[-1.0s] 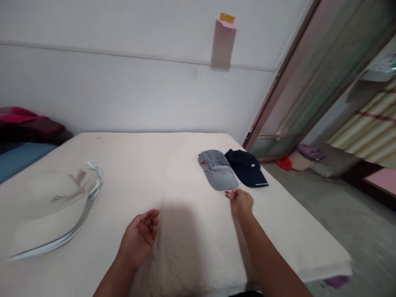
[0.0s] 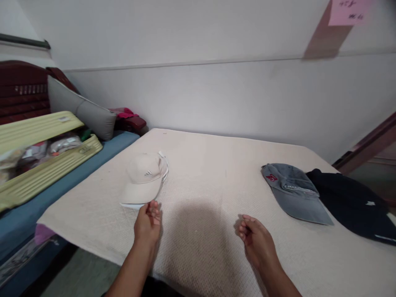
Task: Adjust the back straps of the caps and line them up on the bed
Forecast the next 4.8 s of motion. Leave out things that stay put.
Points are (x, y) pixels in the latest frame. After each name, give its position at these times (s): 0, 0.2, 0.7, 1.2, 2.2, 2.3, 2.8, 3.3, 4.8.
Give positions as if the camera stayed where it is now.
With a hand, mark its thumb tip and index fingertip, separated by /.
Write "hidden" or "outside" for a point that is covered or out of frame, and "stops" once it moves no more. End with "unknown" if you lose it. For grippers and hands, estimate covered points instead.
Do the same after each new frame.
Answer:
beige cap: (144, 177) (144, 176) (135, 164) (234, 200) (250, 266) (249, 269) (248, 273) (248, 293) outside
right hand: (242, 219)/(244, 217) (237, 218)/(239, 216) (227, 218)/(227, 217) (271, 205)/(254, 200) (286, 243)/(263, 232) (286, 238)/(267, 231) (298, 245)/(278, 241) (282, 263)/(266, 258) (249, 237)/(250, 245)

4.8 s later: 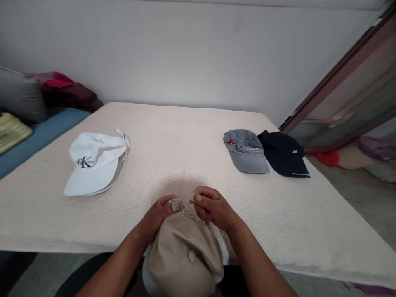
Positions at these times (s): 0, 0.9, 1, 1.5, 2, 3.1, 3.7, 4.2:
beige cap: (185, 252) (185, 253) (185, 253) (185, 254) (185, 255) (185, 260) stops
left hand: (180, 204)/(182, 204) (178, 204)/(178, 204) (179, 204)/(178, 205) (180, 207)/(180, 207) (182, 207)/(182, 208) (185, 211)/(185, 212) stops
right hand: (196, 196)/(198, 202) (191, 203)/(195, 210) (191, 203)/(195, 210) (191, 204)/(195, 211) (191, 204)/(194, 209) (191, 210)/(195, 213) (190, 208)/(193, 212) (190, 205)/(191, 211)

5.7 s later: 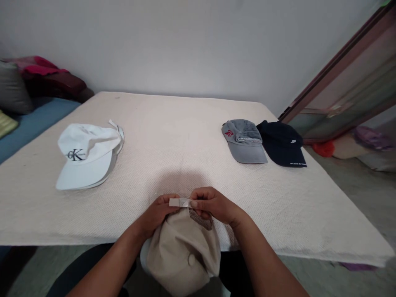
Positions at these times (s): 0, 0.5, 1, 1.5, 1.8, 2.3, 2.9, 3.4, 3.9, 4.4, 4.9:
left hand: (184, 208)/(184, 205) (185, 211)/(186, 205) (184, 211)/(187, 207) (186, 212)/(187, 204) (185, 212)/(187, 208) (184, 211)/(183, 210) (186, 213)/(183, 210) (186, 214)/(184, 206) (184, 208)/(183, 208) (182, 203)/(180, 212) (170, 189)/(179, 196)
right hand: (190, 204)/(194, 208) (192, 205)/(186, 196) (191, 206)/(186, 200) (187, 207)/(183, 201) (186, 206)/(183, 200) (192, 208)/(195, 209) (190, 206)/(195, 208) (185, 207)/(191, 210) (183, 205)/(191, 209) (183, 203)/(188, 212) (187, 188)/(187, 201)

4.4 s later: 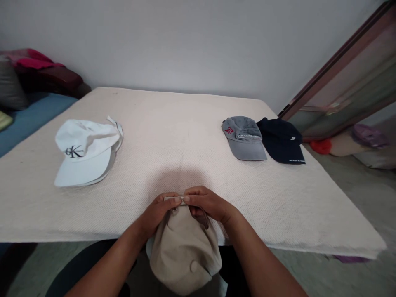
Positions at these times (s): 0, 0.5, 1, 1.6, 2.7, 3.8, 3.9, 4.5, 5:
beige cap: (184, 251) (184, 240) (190, 212) (161, 173) (208, 132) stops
white CK cap: (85, 151) (85, 151) (85, 151) (85, 151) (85, 151) (85, 151) (85, 150) (127, 132) (185, 181)
left hand: (183, 199)/(181, 208) (171, 185)/(180, 192) (166, 182)/(178, 184) (132, 169)/(134, 153) (158, 175)/(164, 174) (91, 177)/(90, 177) (87, 173)/(88, 173) (131, 171)/(130, 164) (159, 195)/(163, 190)
right hand: (183, 200)/(189, 208) (188, 184)/(188, 197) (215, 166)/(214, 168) (200, 183)/(190, 179) (220, 146)/(224, 148) (180, 164)/(182, 162) (179, 165)/(181, 163) (176, 159)/(169, 164) (213, 165)/(205, 160)

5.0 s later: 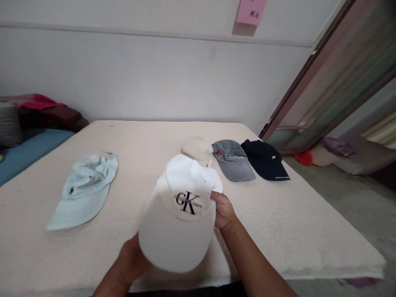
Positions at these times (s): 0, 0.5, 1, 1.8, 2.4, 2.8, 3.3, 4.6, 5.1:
white CK cap: (181, 210) (185, 245) (198, 258) (195, 271) (188, 275) (190, 279) (190, 280) (190, 288) (190, 289)
left hand: (155, 229)/(159, 223) (161, 225)/(165, 212) (168, 237)/(175, 222) (180, 224)/(182, 217) (171, 217)/(178, 214) (173, 221)/(179, 224) (177, 222)/(179, 230) (179, 226)/(183, 238) (182, 227)/(184, 239)
right hand: (205, 193)/(198, 187) (221, 231)/(204, 221) (226, 227)/(222, 224) (211, 196)/(207, 201) (198, 205)/(197, 213) (201, 208)/(202, 210) (192, 219)/(194, 226) (195, 229)/(194, 231) (196, 231)/(192, 232)

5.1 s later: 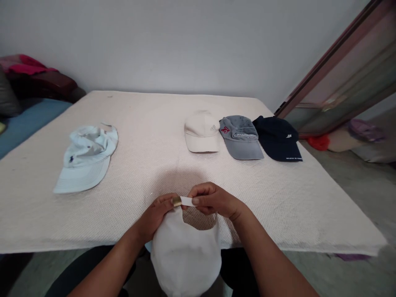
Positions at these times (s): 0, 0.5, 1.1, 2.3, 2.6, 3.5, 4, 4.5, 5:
white CK cap: (186, 250) (186, 254) (188, 255) (189, 254) (189, 255) (189, 255) (175, 224) (181, 194) (277, 187)
left hand: (180, 199)/(181, 209) (181, 201)/(185, 214) (185, 209)/(193, 202) (183, 207)/(185, 210) (183, 208)/(187, 203) (183, 201)/(186, 210) (155, 178)/(161, 182) (151, 168)/(158, 156) (203, 190)/(208, 184)
right hand: (194, 202)/(190, 203) (192, 204)/(188, 202) (187, 201)/(182, 199) (189, 203)/(193, 205) (189, 203)/(185, 198) (184, 202)/(184, 200) (198, 192)/(193, 200) (228, 193)/(221, 187) (327, 193)/(314, 194)

